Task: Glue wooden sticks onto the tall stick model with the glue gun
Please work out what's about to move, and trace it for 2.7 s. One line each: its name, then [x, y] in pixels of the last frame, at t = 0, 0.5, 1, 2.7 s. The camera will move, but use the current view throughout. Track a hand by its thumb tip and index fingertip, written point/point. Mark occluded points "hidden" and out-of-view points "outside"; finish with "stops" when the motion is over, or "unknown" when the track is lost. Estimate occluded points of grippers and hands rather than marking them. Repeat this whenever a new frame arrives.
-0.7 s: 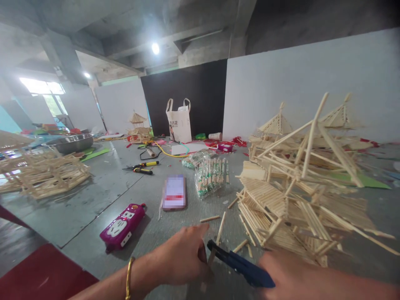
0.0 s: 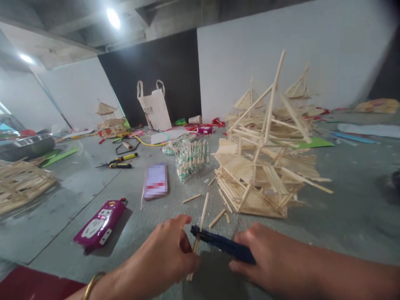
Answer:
blue-handled cutting pliers: [224, 245] [232, 239] [231, 232] [331, 181]
long wooden stick: [199, 232] [206, 220] [206, 218] hidden
left hand: [194, 260]/[196, 233] [199, 252]/[198, 256] [202, 257]/[201, 259] [204, 199]/[203, 203]
right hand: [236, 267]/[243, 271] [249, 262]/[255, 262] [251, 254]/[250, 244] [348, 193]/[335, 190]

